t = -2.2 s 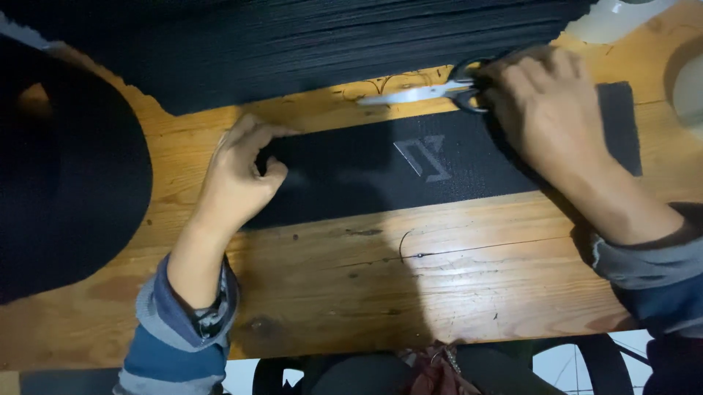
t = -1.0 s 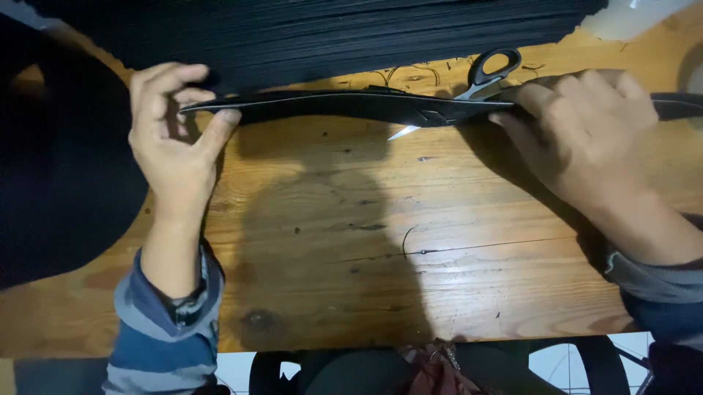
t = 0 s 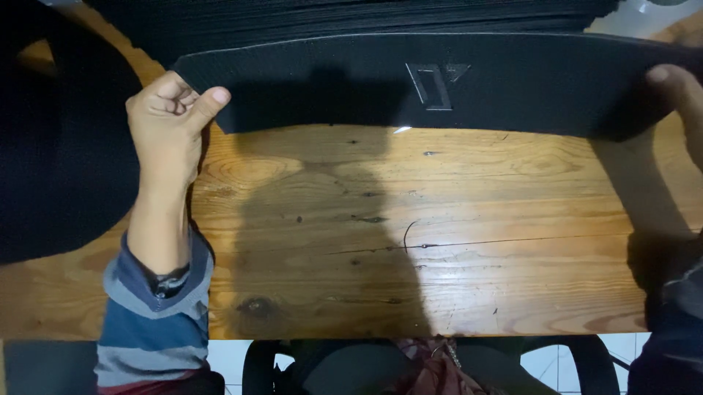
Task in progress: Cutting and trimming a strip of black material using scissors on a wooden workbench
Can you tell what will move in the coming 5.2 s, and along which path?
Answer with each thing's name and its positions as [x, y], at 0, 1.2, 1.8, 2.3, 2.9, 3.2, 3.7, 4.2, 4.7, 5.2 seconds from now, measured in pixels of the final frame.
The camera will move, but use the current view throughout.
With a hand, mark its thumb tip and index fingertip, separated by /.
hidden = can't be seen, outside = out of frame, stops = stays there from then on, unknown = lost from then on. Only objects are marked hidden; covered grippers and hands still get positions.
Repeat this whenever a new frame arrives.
long black strip with embossed logo: [434, 83] [423, 82] [428, 77] [400, 85] [391, 89] [390, 87] [391, 88] [389, 92] [389, 98] [421, 91]
left hand: [226, 88]/[201, 110] [221, 93]/[182, 115] [217, 97]/[183, 120] [196, 85]/[176, 98] [184, 85]/[168, 98] [186, 83]/[167, 100] [188, 85]/[171, 100] [188, 87]/[169, 99] [187, 92]/[168, 99] [217, 98]/[187, 112]
right hand: [640, 81]/[640, 80] [643, 73]/[648, 46] [629, 100]/[638, 78] [637, 81]/[657, 79] [612, 82]/[633, 97] [625, 73]/[641, 103] [623, 76]/[620, 88] [627, 78]/[632, 101] [629, 82]/[635, 104] [642, 63]/[630, 31]

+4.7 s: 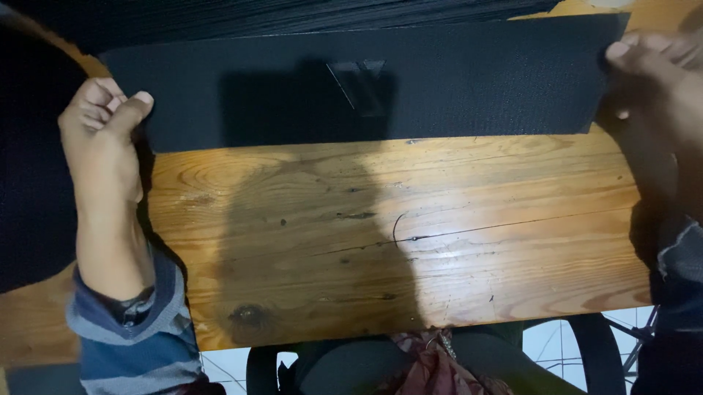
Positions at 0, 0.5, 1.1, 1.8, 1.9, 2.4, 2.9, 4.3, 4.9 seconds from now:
long black strip with embossed logo: [359, 86] [391, 76] [395, 76] [383, 142] [375, 152] [298, 259] [286, 276] [267, 267] [265, 267]
black-handled scissors: [453, 76] [453, 76] [453, 76] [453, 76] [453, 76] [453, 76] [453, 76] [453, 76] [426, 87]
left hand: [146, 97]/[124, 107] [176, 102]/[145, 120] [185, 109]/[161, 112] [188, 199]/[192, 170] [176, 210]/[175, 170] [356, 188]/[339, 112] [374, 141]/[351, 169] [349, 145]/[337, 149] [350, 147]/[335, 152]
right hand: [612, 47]/[619, 71] [623, 26]/outside [619, 25]/outside [606, 53]/[610, 69] [596, 54]/[590, 76] [486, 114]/[499, 129] [412, 116]/[406, 116] [413, 132]/[420, 141] [429, 88]/[432, 72]

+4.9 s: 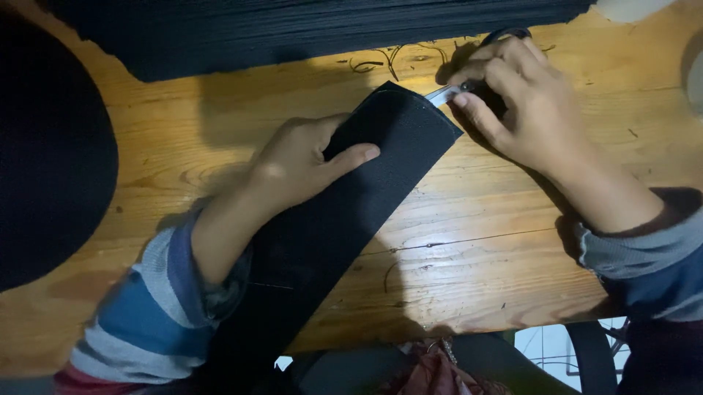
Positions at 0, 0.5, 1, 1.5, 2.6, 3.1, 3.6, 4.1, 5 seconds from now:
black-handled scissors: [456, 91] [496, 74] [488, 80] [477, 92] [499, 69] [525, 114] [499, 147] [507, 151] [499, 150]
left hand: [371, 150]/[353, 154] [373, 147]/[359, 143] [372, 147]/[341, 155] [372, 147]/[349, 154] [371, 146]/[348, 153] [371, 146]/[343, 153] [368, 150]/[332, 155] [367, 149]/[331, 155] [369, 149]/[340, 154]
right hand: [456, 92]/[458, 76] [537, 70]/[524, 46] [538, 93]/[549, 75] [520, 104]/[527, 64] [537, 110]/[551, 61] [531, 167]/[541, 117] [517, 207]/[533, 156] [526, 215]/[545, 162] [517, 212]/[539, 160]

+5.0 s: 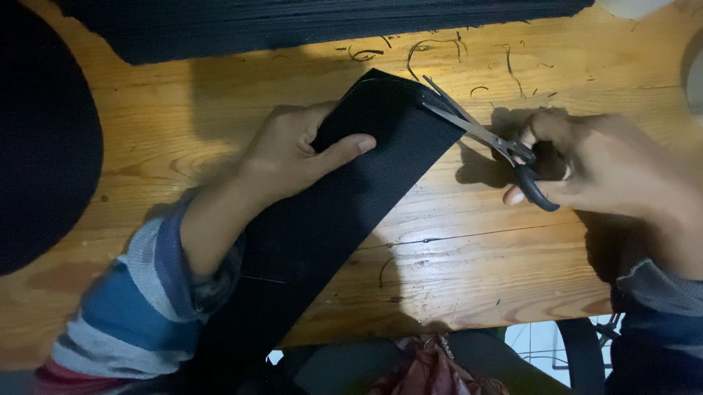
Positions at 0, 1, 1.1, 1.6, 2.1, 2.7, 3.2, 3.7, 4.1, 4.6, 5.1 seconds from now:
black-handled scissors: [498, 144] [496, 142] [496, 145] [497, 143] [494, 138] [491, 136] [491, 137] [520, 117] [500, 135] stops
right hand: [514, 207]/[537, 155] [513, 205]/[535, 163] [512, 210]/[536, 171] [511, 208]/[533, 167] [506, 199]/[534, 154] [497, 199]/[537, 153] [501, 200]/[533, 151] [518, 182]/[545, 140] [518, 191]/[542, 142] [510, 197]/[535, 143] [508, 196]/[532, 136]

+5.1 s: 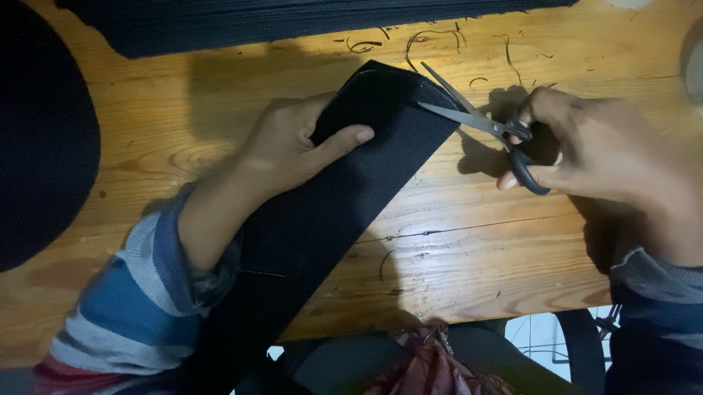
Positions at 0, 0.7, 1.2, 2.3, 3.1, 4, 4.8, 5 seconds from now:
left hand: [365, 132]/[336, 135] [365, 130]/[339, 131] [365, 132]/[338, 132] [368, 136]/[343, 133] [368, 140]/[348, 135] [368, 143]/[367, 115] [369, 141]/[351, 132] [371, 143]/[355, 135]
right hand: [506, 188]/[530, 128] [506, 195]/[532, 147] [506, 192]/[522, 132] [502, 193]/[535, 145] [495, 195]/[528, 138] [493, 191]/[525, 137] [494, 191]/[530, 148] [490, 194]/[513, 130]

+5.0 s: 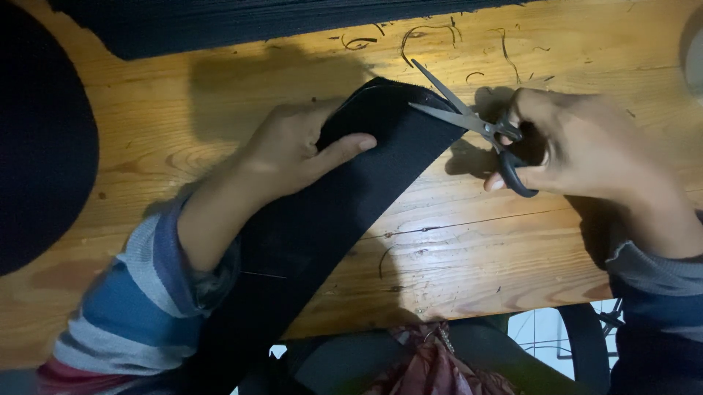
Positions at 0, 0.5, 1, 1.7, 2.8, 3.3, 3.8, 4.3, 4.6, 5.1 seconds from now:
black-handled scissors: [485, 128] [483, 126] [485, 125] [481, 126] [478, 126] [477, 124] [479, 119] [509, 107] [505, 105] [492, 127]
left hand: [367, 140]/[351, 132] [366, 142]/[360, 123] [367, 141]/[358, 118] [367, 142]/[359, 126] [369, 143]/[363, 126] [370, 142]/[361, 127] [369, 141]/[348, 138] [371, 142]/[364, 128] [368, 138]/[354, 135] [361, 131]/[336, 134]
right hand: [489, 189]/[511, 125] [491, 188]/[532, 140] [492, 187]/[529, 138] [489, 186]/[522, 134] [486, 184]/[529, 136] [487, 183]/[522, 137] [489, 174]/[522, 134] [507, 161]/[503, 135] [504, 161]/[503, 137] [499, 179]/[507, 155]

